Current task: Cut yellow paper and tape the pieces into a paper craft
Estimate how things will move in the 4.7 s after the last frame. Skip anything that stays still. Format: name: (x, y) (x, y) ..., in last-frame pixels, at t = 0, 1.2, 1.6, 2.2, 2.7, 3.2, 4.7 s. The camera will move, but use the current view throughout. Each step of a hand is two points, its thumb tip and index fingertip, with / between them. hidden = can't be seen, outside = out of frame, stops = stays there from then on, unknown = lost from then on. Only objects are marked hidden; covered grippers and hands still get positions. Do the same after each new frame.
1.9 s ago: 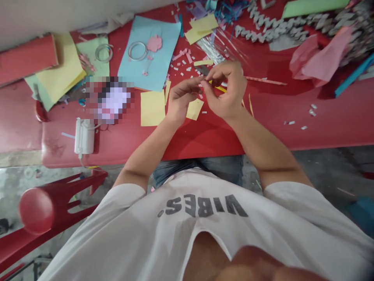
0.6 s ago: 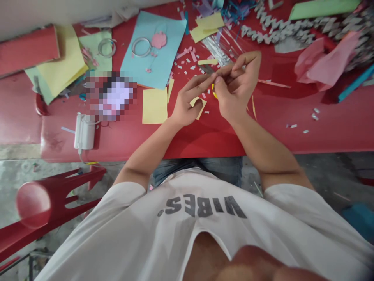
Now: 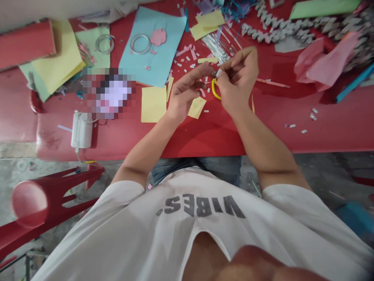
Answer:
left hand: (200, 93)/(208, 67) (195, 92)/(206, 68) (198, 90)/(207, 76) (201, 95)/(211, 80) (203, 102)/(215, 73) (200, 96)/(203, 56) (191, 88)/(192, 57)
right hand: (216, 63)/(227, 65) (213, 74)/(215, 75) (205, 78)/(212, 77) (205, 81)/(218, 85) (208, 79)/(219, 85) (201, 84)/(198, 81) (209, 77)/(213, 81)

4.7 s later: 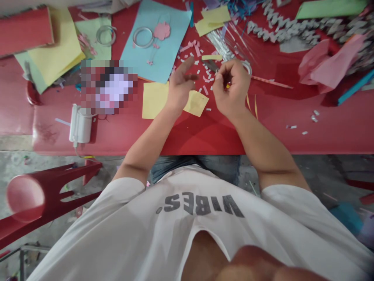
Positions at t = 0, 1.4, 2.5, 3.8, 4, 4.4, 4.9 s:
small yellow paper piece: (196, 103) (202, 88) (199, 88) (197, 90) (197, 90) (196, 92) (198, 94)
left hand: (194, 85)/(197, 52) (198, 76)/(195, 76) (205, 78)/(201, 70) (206, 82)/(199, 73) (204, 83)/(199, 76) (206, 81)/(199, 78) (202, 82)/(202, 85)
right hand: (214, 74)/(217, 78) (216, 80)/(210, 88) (209, 88)/(208, 79) (213, 81)/(211, 78) (212, 84)/(210, 78) (209, 88)/(208, 80) (207, 84)/(209, 81)

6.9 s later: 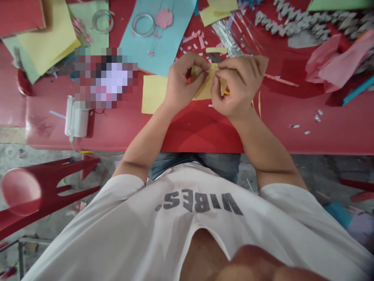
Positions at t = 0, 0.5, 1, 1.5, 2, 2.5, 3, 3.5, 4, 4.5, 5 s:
left hand: (211, 70)/(207, 72) (211, 74)/(210, 71) (211, 73)/(209, 71) (213, 76)/(210, 73) (213, 77)/(211, 76) (213, 77)/(215, 61) (211, 81)/(215, 62) (212, 82)/(213, 65) (211, 81)/(213, 60) (209, 79)/(209, 60) (208, 66)/(206, 60)
right hand: (214, 80)/(212, 80) (212, 77)/(210, 75) (211, 79)/(210, 80) (214, 81)/(210, 77) (212, 79)/(209, 78) (211, 76)/(215, 77) (210, 78)/(215, 78) (211, 79)/(215, 72) (208, 75)/(209, 70) (210, 69)/(211, 72) (219, 65)/(211, 73)

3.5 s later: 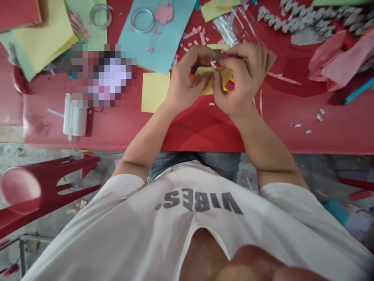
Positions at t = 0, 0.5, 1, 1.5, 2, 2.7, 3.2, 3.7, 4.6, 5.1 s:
small yellow paper piece: (210, 80) (211, 81) (211, 85) (209, 84) (209, 86) (209, 83) (203, 89) (198, 97) stops
white tape roll: hidden (250, 60) (250, 60) (250, 60) (250, 60) (250, 60) (243, 61) (245, 62) (227, 58) (220, 68)
left hand: (213, 80)/(215, 62) (212, 79)/(214, 56) (211, 76)/(210, 56) (209, 63)/(207, 57) (209, 64)/(204, 56) (206, 63)/(203, 57) (197, 73)/(196, 74) (199, 76)/(195, 67) (207, 78)/(208, 48) (203, 76)/(205, 74)
right hand: (212, 77)/(217, 69) (209, 73)/(210, 68) (211, 66)/(212, 69) (220, 62)/(212, 71) (208, 72)/(213, 77) (211, 66)/(216, 76) (219, 65)/(225, 64) (226, 65)/(238, 73) (210, 71)/(212, 71) (201, 81)/(204, 78)

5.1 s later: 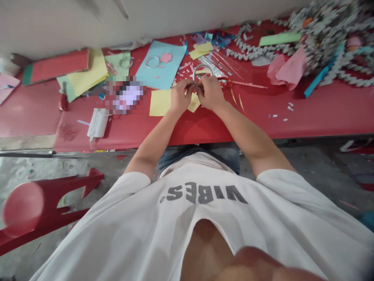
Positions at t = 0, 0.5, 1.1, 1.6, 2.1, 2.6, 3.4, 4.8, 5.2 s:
white tape roll: (203, 76) (202, 78) (200, 77) (211, 75) (205, 83) (206, 83) (206, 83) hidden hidden
left hand: (194, 85)/(195, 84) (193, 87)/(196, 84) (194, 81)/(192, 86) (167, 72)/(169, 82) (186, 86)/(187, 86) (190, 100)/(196, 85) (191, 100)/(198, 84) (182, 84)/(184, 74) (184, 85)/(190, 80)
right hand: (192, 87)/(195, 87) (194, 88)/(195, 86) (194, 85)/(195, 86) (199, 82)/(201, 83) (199, 85)/(200, 80) (198, 86)/(200, 79) (198, 84)/(203, 82) (205, 78)/(204, 81) (203, 77)/(206, 80)

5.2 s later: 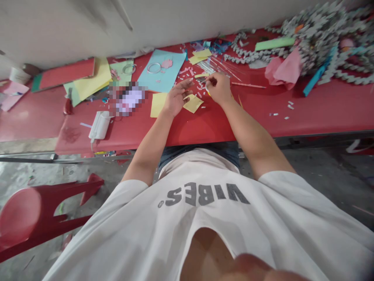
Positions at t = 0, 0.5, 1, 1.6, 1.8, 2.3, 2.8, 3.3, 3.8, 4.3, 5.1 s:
left hand: (184, 86)/(190, 82) (184, 89)/(191, 84) (182, 86)/(191, 82) (182, 88)/(191, 81) (182, 87)/(193, 81) (176, 79)/(195, 81) (182, 84)/(196, 85) (183, 86)/(193, 88) (177, 84)/(189, 85) (178, 84)/(196, 85) (179, 84)/(198, 85)
right hand: (202, 79)/(205, 83) (202, 82)/(206, 80) (220, 67)/(224, 79) (203, 82)/(212, 83) (207, 75)/(209, 79) (197, 87)/(195, 88) (199, 87)/(198, 87) (195, 85)/(201, 86) (196, 86)/(200, 87) (194, 88)/(197, 88) (196, 89)/(197, 89)

